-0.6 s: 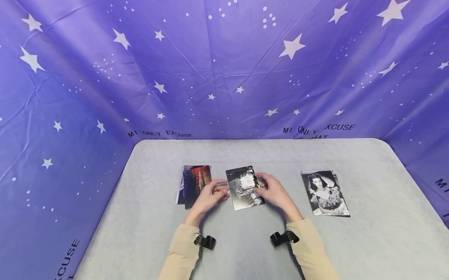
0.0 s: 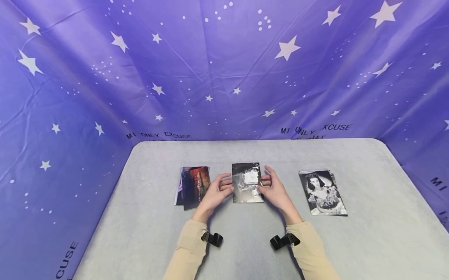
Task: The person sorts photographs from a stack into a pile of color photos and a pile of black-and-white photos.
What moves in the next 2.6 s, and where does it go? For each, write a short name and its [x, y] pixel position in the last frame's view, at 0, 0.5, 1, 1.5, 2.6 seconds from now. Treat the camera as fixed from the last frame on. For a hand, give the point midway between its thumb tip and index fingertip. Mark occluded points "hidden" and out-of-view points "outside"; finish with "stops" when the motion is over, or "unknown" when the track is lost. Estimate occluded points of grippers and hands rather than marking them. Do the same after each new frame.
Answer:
black-and-white photograph: [248, 183] [254, 182] [265, 184] [279, 187] [317, 194]
left hand: [235, 182] [243, 181] [254, 183] [269, 184] [306, 193]
right hand: [266, 178] [271, 180] [283, 181] [299, 184] [335, 193]

